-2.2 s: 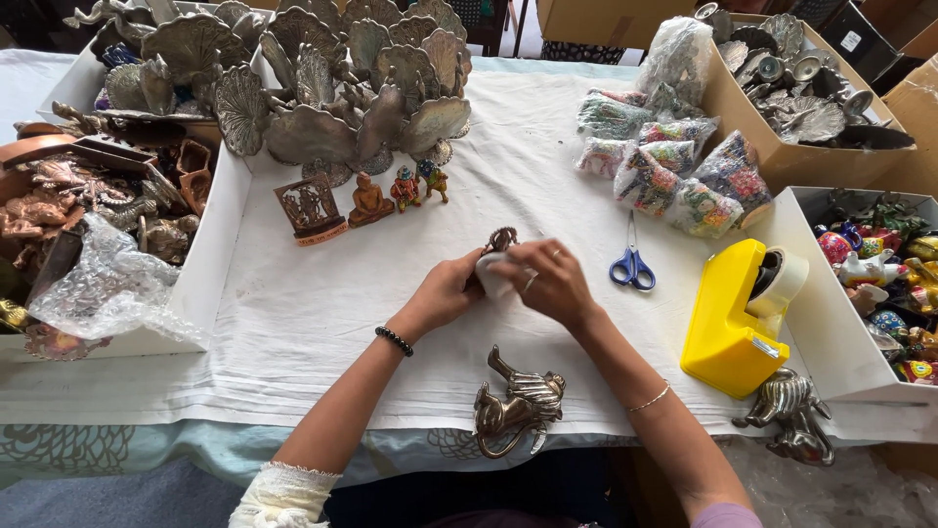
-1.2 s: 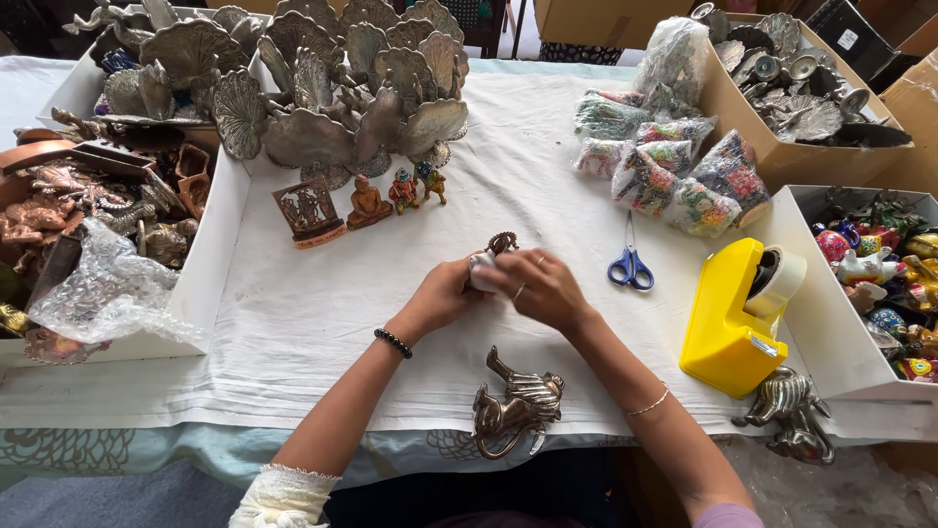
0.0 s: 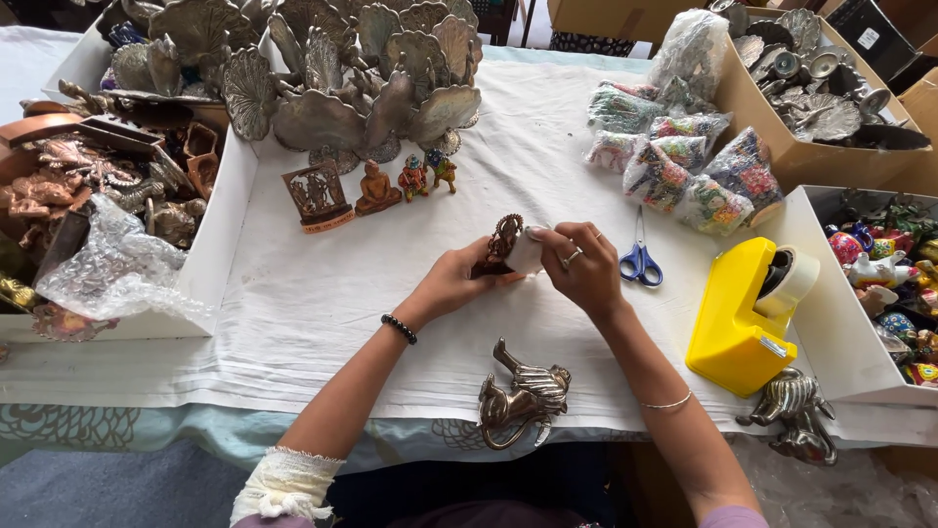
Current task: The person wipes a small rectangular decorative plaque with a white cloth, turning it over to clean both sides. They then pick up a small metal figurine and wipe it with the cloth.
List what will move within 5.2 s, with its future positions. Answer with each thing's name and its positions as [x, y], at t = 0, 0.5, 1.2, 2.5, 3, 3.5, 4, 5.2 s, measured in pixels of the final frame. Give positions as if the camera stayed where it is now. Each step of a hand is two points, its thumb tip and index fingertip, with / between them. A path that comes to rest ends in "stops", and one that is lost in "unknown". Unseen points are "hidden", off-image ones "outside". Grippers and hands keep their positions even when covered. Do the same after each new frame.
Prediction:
small white cloth: [525, 252] [536, 246] [528, 236] [511, 268] [511, 271] [491, 272] [486, 270] [517, 258]
right hand: [542, 244]/[534, 235] [547, 237]/[538, 228] [510, 268]/[501, 255] [513, 282]/[505, 269] [508, 281]/[508, 265] [499, 286]/[494, 272] [499, 286]/[491, 275] [520, 270]/[508, 268]

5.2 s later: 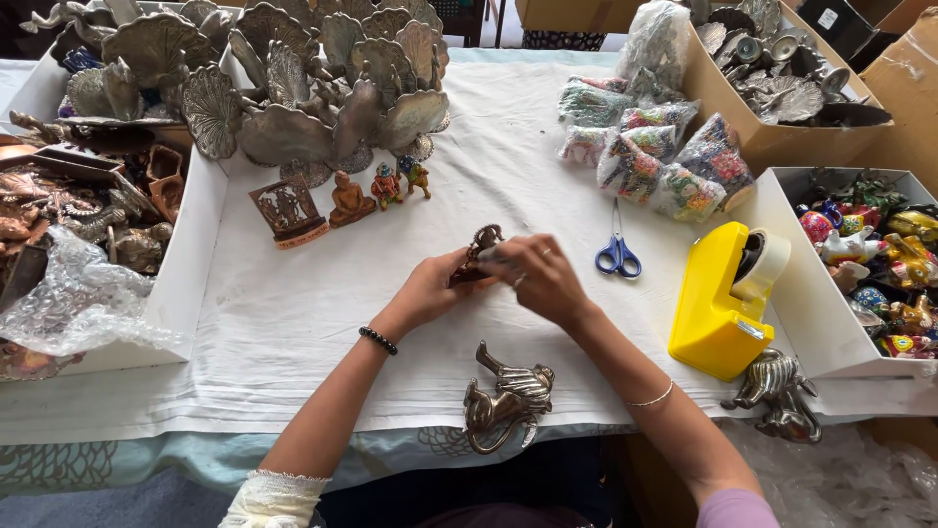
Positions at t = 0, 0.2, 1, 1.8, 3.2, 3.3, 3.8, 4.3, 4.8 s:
small white cloth: [494, 258] [469, 270] [502, 249] [477, 263] [471, 268] [490, 251] [479, 259] [460, 282] [464, 281]
right hand: [498, 270]/[485, 269] [479, 288]/[466, 284] [508, 262]/[491, 260] [490, 270]/[467, 270] [480, 283]/[465, 281] [490, 265]/[477, 264] [494, 269]/[475, 266] [482, 287]/[464, 287] [490, 290]/[470, 287]

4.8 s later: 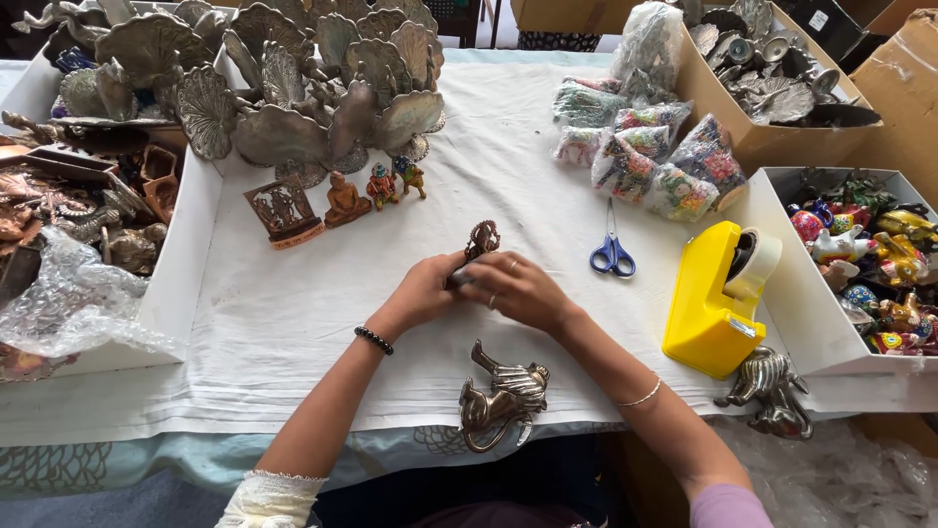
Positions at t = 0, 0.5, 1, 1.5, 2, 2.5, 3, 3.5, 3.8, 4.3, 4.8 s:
small white cloth: [460, 280] [464, 277] [471, 273] [467, 275] [473, 269] [469, 269] [513, 254] [488, 253] [485, 284] [477, 281] [484, 294]
left hand: [471, 292]/[475, 266] [470, 292]/[472, 272] [474, 292]/[474, 271] [474, 292]/[475, 267] [476, 293]/[479, 264] [476, 291]/[475, 255] [468, 283]/[481, 235] [468, 285]/[480, 255] [472, 289]/[481, 258] [469, 288]/[479, 259] [470, 291]/[475, 267]
right hand: [486, 288]/[466, 286] [480, 288]/[470, 286] [490, 286]/[474, 285] [493, 288]/[471, 285] [494, 282]/[474, 278] [490, 273]/[467, 268] [511, 251]/[501, 238] [494, 268]/[484, 253] [482, 283]/[470, 257] [482, 283]/[465, 269] [481, 289]/[467, 277]

